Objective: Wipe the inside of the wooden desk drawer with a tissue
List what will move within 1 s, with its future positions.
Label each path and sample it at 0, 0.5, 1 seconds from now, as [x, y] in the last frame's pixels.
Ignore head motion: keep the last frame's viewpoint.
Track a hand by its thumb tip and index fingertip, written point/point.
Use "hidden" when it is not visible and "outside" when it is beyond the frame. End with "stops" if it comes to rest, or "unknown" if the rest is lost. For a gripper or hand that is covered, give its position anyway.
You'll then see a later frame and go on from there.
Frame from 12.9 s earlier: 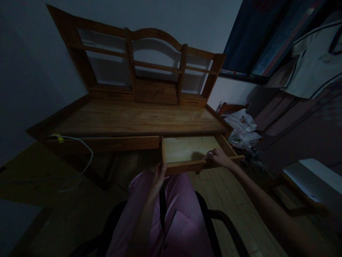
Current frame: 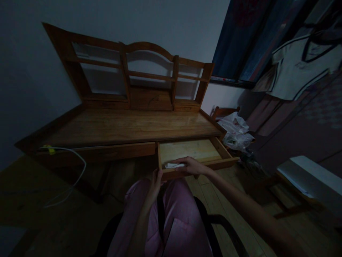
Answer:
white tissue: [173, 166] [177, 166] [219, 160]
right hand: [177, 171]/[172, 165] [185, 164]/[179, 166] [221, 160]/[217, 161]

